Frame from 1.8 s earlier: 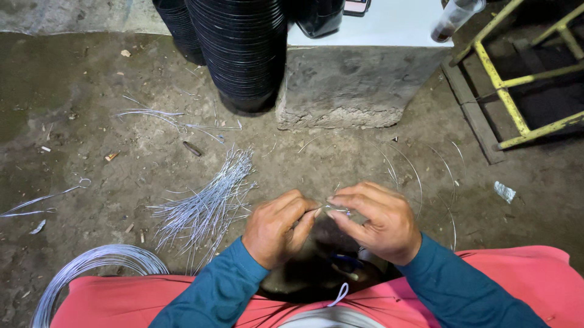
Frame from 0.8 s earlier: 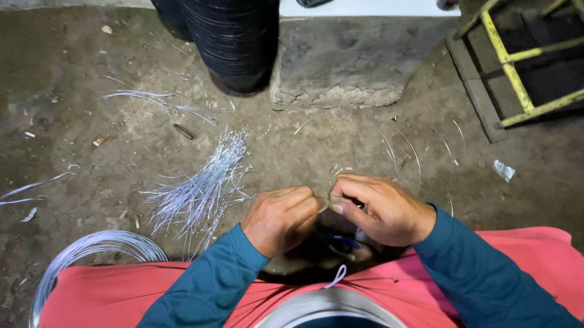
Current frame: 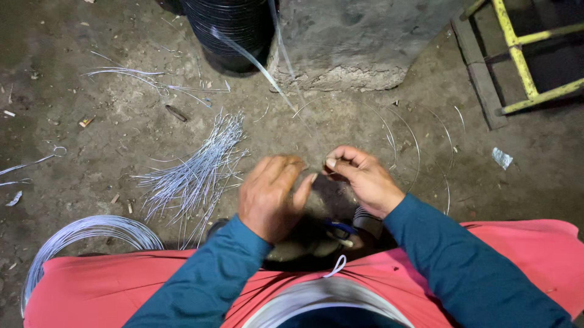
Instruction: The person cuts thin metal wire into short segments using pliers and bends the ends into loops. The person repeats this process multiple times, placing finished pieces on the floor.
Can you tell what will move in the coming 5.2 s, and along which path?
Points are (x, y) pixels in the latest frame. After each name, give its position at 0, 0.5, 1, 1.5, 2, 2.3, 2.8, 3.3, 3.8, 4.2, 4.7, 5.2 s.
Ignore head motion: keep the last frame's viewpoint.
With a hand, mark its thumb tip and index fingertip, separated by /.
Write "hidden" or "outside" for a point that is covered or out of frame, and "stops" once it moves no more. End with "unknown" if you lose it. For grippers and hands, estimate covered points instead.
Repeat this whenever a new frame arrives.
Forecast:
blue and cream pliers: (339, 231) (339, 231) (324, 217) (311, 206) (321, 174) (314, 179) (314, 181) (316, 182) (314, 184) (315, 185) (318, 185) (316, 180)
twisted wire strands with loop: (306, 137) (301, 140) (313, 110) (307, 91) (315, 97) (320, 98) (319, 101) (317, 99) (311, 112) (327, 107) (328, 105) (329, 102)
left hand: (309, 180)/(301, 162) (309, 184)/(312, 174) (297, 176)/(298, 162) (284, 164)/(285, 151) (272, 162)/(270, 153) (276, 163)/(274, 155) (278, 167)/(276, 159) (278, 168)/(276, 160) (279, 164)/(279, 160) (282, 162)/(289, 160) (282, 163)/(293, 164) (281, 166)/(273, 147)
right hand: (329, 162)/(326, 164) (321, 162)/(313, 172) (342, 248)/(330, 216) (319, 214)/(315, 200) (323, 195)/(329, 190) (318, 196)/(319, 183) (319, 199)/(326, 191) (321, 197)/(331, 195) (314, 201)/(317, 191) (314, 200)/(315, 187) (316, 199)/(316, 184) (315, 195)/(320, 187)

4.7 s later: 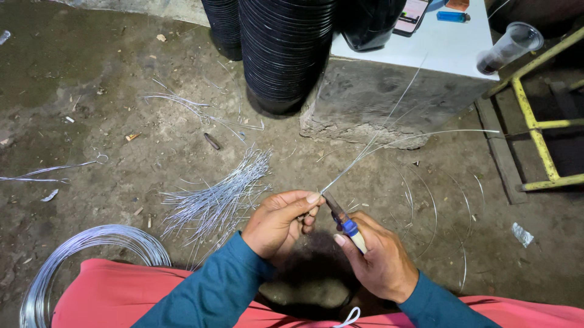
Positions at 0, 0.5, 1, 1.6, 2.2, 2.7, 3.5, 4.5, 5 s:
blue and cream pliers: (347, 225) (345, 220) (345, 220) (344, 224) (343, 225) (342, 225) (343, 227) (342, 225) (353, 199)
twisted wire strands with loop: (361, 156) (365, 153) (371, 164) (368, 165) (366, 166) (367, 165) (368, 164) (363, 160) (328, 146)
left hand: (311, 200)/(320, 203) (314, 202)/(311, 185) (312, 206)/(312, 186) (307, 211)/(313, 186) (312, 203)/(314, 192) (313, 204)/(313, 193) (315, 203)/(314, 195) (315, 202)/(315, 199) (320, 202)/(327, 198)
right hand: (338, 239)/(341, 225) (339, 235)/(344, 228) (339, 239)/(336, 222) (339, 242)/(338, 227) (338, 241)/(336, 225) (338, 239)/(336, 224) (336, 239)/(336, 228) (337, 236)/(341, 234) (341, 221)/(332, 214)

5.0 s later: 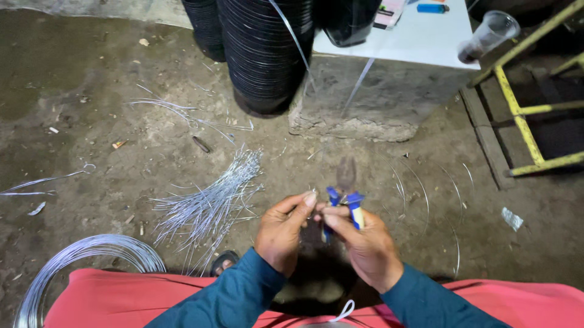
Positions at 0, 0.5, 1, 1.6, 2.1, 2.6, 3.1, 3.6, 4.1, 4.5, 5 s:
blue and cream pliers: (345, 197) (343, 195) (345, 196) (343, 201) (329, 226) (328, 229) (327, 221) (341, 208) (338, 211) (340, 213) (341, 229)
twisted wire strands with loop: (318, 146) (320, 160) (321, 162) (307, 167) (279, 185) (241, 161) (247, 139) (307, 181) (307, 187) (309, 188) (307, 200)
left hand: (311, 202)/(318, 197) (323, 214)/(331, 212) (319, 210)/(330, 209) (319, 205)/(325, 206) (251, 154)/(259, 150) (215, 137)/(223, 130) (247, 146)/(255, 144) (304, 188)/(307, 189) (305, 196)/(308, 197) (304, 195)/(308, 198) (308, 202)/(309, 207)
right hand: (333, 219)/(324, 213) (339, 219)/(334, 225) (342, 222)/(335, 225) (340, 223)/(335, 227) (333, 251)/(335, 253) (335, 252)/(334, 252) (326, 234)/(328, 232) (339, 221)/(340, 206) (339, 226)/(343, 217) (342, 225)/(344, 218) (340, 241)/(343, 255)

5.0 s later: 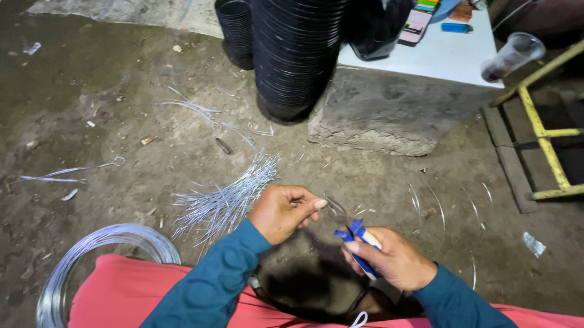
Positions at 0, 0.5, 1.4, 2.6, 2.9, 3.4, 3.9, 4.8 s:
blue and cream pliers: (351, 231) (356, 227) (337, 264) (354, 264) stops
twisted wire strands with loop: (319, 202) (234, 180) hidden hidden hidden hidden hidden hidden
bunch of curved wire strands: (440, 208) (440, 208) (440, 208) (440, 208) (440, 208) (414, 167) (382, 162) (381, 157)
short wire piece: hidden hidden hidden hidden hidden (327, 152) (259, 164) (294, 182)
left hand: (320, 204)/(321, 210) (296, 195)/(302, 190) (249, 185)/(251, 179) (283, 171)/(284, 164) (294, 154)/(294, 149) (322, 151)/(322, 144) (273, 164)/(269, 165) (292, 179)/(290, 170)
right hand: (349, 245)/(352, 260) (356, 239)/(364, 241) (350, 274)/(348, 271) (354, 208)/(354, 205) (399, 197)/(404, 192) (396, 213)/(420, 204) (404, 210)/(404, 209) (395, 210)/(395, 204)

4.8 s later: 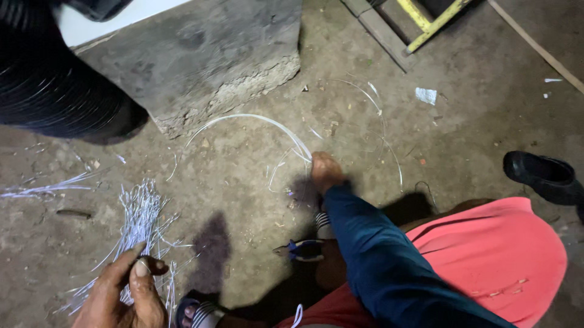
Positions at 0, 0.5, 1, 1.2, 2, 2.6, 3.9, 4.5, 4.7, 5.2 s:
bunch of curved wire strands: (266, 120) (263, 140) (263, 140) (263, 140) (263, 140) (263, 140) (240, 137) (237, 139) (232, 143) (170, 235)
long curved wire strand: (367, 95) (367, 95) (366, 108) (318, 176) (264, 154) (213, 188) stops
curved wire strand: (374, 90) (360, 84) (344, 77) (337, 74) (318, 99) (300, 124) (270, 152) (270, 152) (270, 152) hidden
short wire piece: (146, 260) (172, 246) (187, 249) (191, 250) (194, 247) (173, 245) (144, 239) (147, 244) (138, 246) (144, 231)
left hand: (138, 262)/(132, 247) (167, 247)/(164, 233) (179, 246)/(178, 231) (182, 249)/(181, 232) (185, 250)/(183, 236) (160, 249)/(159, 232) (139, 248)/(137, 225) (142, 257)/(140, 232) (132, 261)/(131, 236) (143, 250)/(150, 234)
right hand: (316, 159)/(312, 153) (309, 158)/(312, 150) (359, 153)/(365, 155) (371, 136)/(378, 134) (247, 174)/(248, 156) (302, 150)/(306, 149) (290, 207)/(288, 205) (277, 223)/(279, 222) (267, 215)/(265, 215) (212, 205)/(214, 197)

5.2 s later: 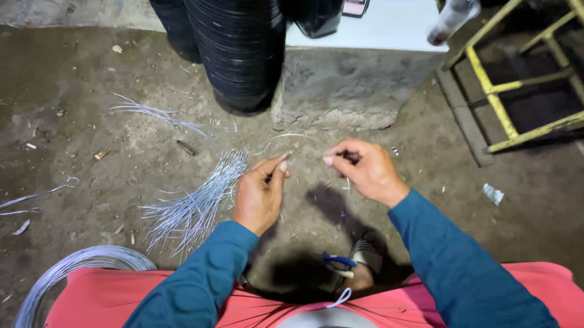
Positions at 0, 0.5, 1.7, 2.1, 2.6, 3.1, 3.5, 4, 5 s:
bunch of curved wire strands: (319, 159) (319, 188) (248, 170) (214, 155) (222, 175) (224, 185) (233, 189) (235, 191) (324, 212)
left hand: (284, 166)/(287, 159) (316, 191)/(318, 183) (267, 174)/(270, 172) (218, 145)/(223, 140) (162, 128)/(168, 119) (152, 126)/(159, 118) (149, 130)/(158, 126) (155, 137)/(163, 132) (319, 220)/(319, 225)
right hand: (330, 162)/(330, 159) (331, 179)/(326, 173) (310, 211)/(312, 205) (295, 226)/(299, 225) (320, 218)/(322, 219) (321, 222)/(325, 221) (308, 220)/(304, 203) (309, 212)/(306, 205) (339, 221)/(332, 214)

